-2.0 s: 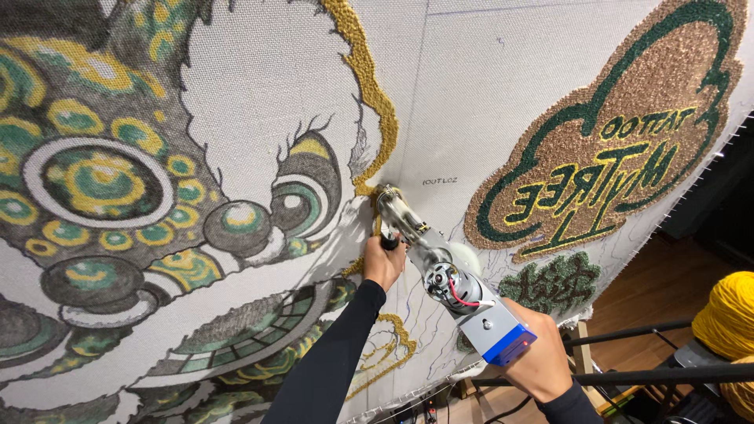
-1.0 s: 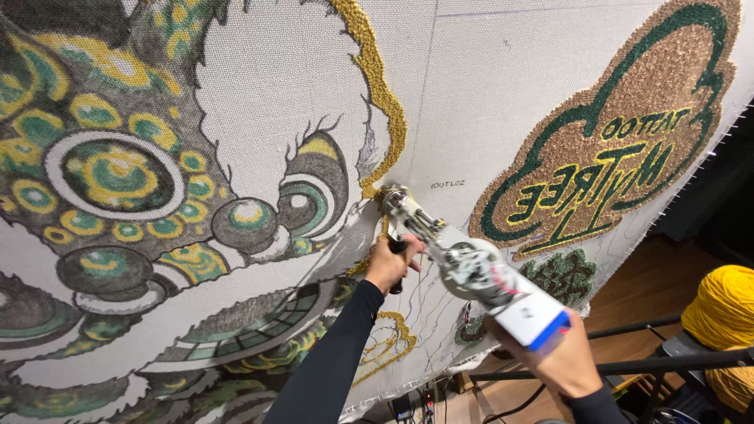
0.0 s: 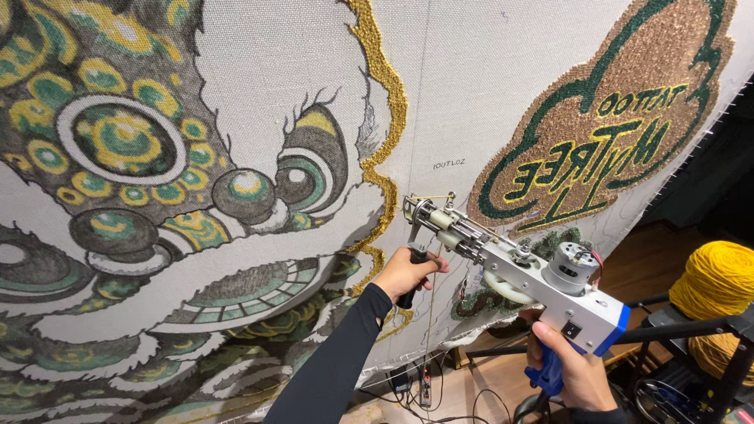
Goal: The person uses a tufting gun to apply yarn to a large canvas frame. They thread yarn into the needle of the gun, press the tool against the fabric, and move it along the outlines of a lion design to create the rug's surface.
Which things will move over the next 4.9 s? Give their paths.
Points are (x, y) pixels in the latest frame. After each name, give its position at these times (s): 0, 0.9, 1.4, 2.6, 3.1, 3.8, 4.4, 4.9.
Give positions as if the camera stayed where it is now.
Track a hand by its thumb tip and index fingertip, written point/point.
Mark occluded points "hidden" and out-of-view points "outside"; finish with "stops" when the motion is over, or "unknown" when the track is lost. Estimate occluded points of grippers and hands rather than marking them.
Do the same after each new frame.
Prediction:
white and blue tufting gun: (530, 283) (507, 281) (510, 282) (500, 258) (454, 247) (460, 241) (473, 243) (527, 260)
left hand: (437, 264)/(444, 265) (423, 270)/(423, 275) (427, 269)/(424, 275) (422, 236)/(418, 247) (406, 220)/(400, 230) (402, 213)/(402, 223) (410, 214)/(410, 217) (446, 245)/(448, 241)
right hand: (539, 326)/(537, 327) (513, 321)/(508, 319) (516, 326)/(507, 321) (499, 298)/(501, 298) (465, 294)/(471, 271) (458, 287)/(463, 274) (474, 294)/(477, 282) (541, 303)/(533, 298)

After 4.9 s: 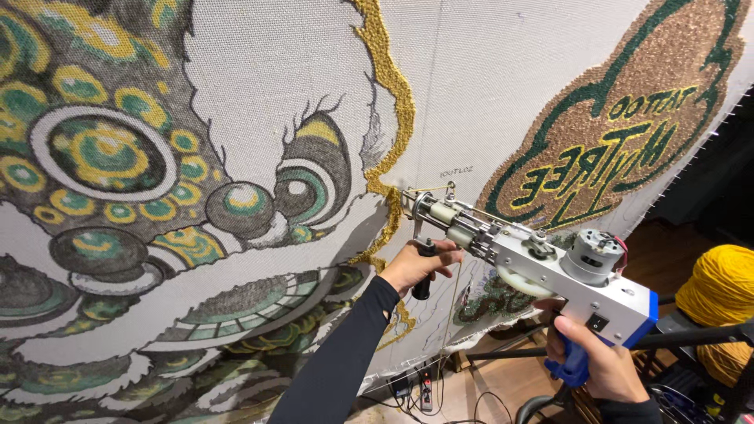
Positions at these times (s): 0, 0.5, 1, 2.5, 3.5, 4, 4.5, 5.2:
white and blue tufting gun: (544, 273) (568, 283) (548, 296) (526, 294) (454, 277) (450, 273) (458, 270) (537, 280)
left hand: (456, 256)/(457, 251) (469, 268)/(463, 267) (454, 274)/(458, 276) (444, 275)/(443, 275) (401, 238)/(399, 242) (394, 233)/(392, 238) (398, 222)/(390, 233) (439, 258)/(445, 249)
right hand: (561, 322)/(551, 314) (587, 337)/(565, 328) (563, 347)/(550, 341) (539, 340)/(531, 339) (442, 327)/(453, 321) (436, 324)/(445, 319) (439, 319)/(450, 313) (548, 325)/(537, 323)

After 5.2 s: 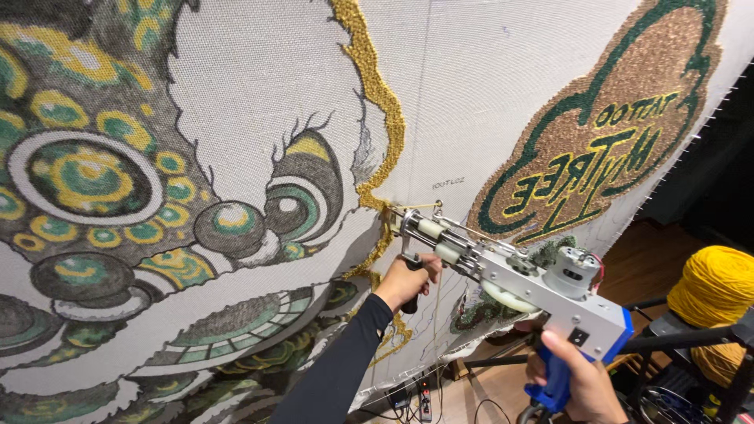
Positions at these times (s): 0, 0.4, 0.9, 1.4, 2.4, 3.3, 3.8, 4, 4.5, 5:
white and blue tufting gun: (533, 289) (567, 296) (573, 305) (574, 304) (608, 285) (631, 235) (618, 226) (611, 226) (608, 222) (565, 206)
left hand: (434, 269)/(439, 259) (465, 272)/(465, 274) (466, 290)/(467, 284) (468, 288)/(471, 283) (482, 270)/(483, 260) (496, 232)/(490, 230) (486, 226)/(479, 224) (484, 226)/(477, 224) (480, 226)/(475, 226) (456, 195)/(452, 205)
right hand: (545, 334)/(534, 332) (592, 349)/(564, 346) (603, 360)/(580, 337) (600, 367)/(576, 347) (632, 349)/(599, 335) (670, 307)/(611, 301) (655, 296)/(602, 293) (651, 293)/(602, 292) (652, 289)/(603, 290) (593, 288)/(591, 283)

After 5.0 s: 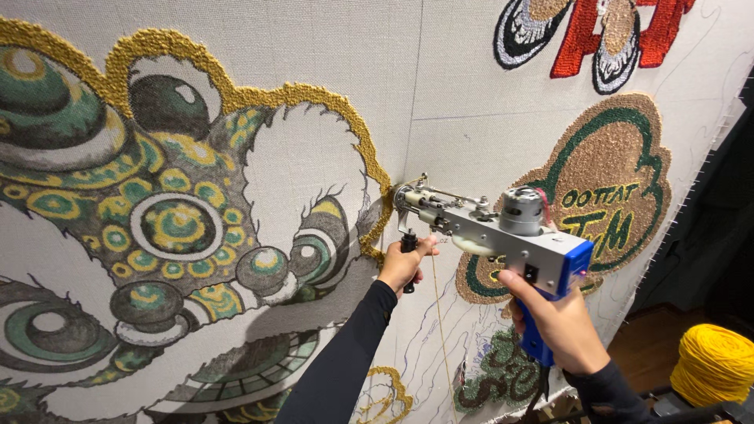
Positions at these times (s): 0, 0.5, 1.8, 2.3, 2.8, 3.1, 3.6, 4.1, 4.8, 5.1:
white and blue tufting gun: (500, 239) (480, 230) (471, 223) (466, 220) (465, 218) (463, 211) (465, 209) (465, 206) (472, 193) (491, 194)
left hand: (432, 238)/(432, 249) (418, 226)/(421, 231) (417, 212)/(424, 217) (415, 207)/(421, 213) (415, 206)/(422, 212) (414, 201)/(426, 215) (412, 198)/(421, 200) (410, 194)/(419, 199) (407, 185)/(418, 192) (412, 195)/(422, 207)
right hand: (507, 281)/(511, 283) (480, 274)/(483, 282) (476, 264)/(485, 275) (471, 261)/(480, 253) (469, 262)/(480, 244) (471, 257)/(479, 228) (473, 251)/(482, 226) (475, 251)/(481, 227) (475, 237)/(489, 240) (503, 237)/(495, 237)

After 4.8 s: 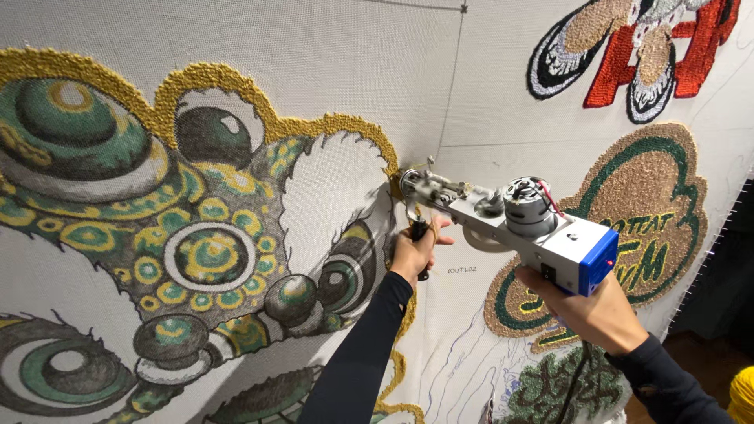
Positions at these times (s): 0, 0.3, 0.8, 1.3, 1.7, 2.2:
white and blue tufting gun: (510, 227) (531, 229) (608, 270) (602, 320) (595, 356) (594, 365)
left hand: (439, 219)/(449, 225) (444, 229)/(454, 241) (491, 269)/(482, 286) (492, 331)/(498, 329) (494, 345)/(491, 351) (490, 351)/(487, 353)
right hand: (520, 276)/(534, 278) (552, 277)/(541, 275) (654, 324)/(596, 315) (649, 375)/(603, 372) (634, 410)/(590, 402) outside/(602, 407)

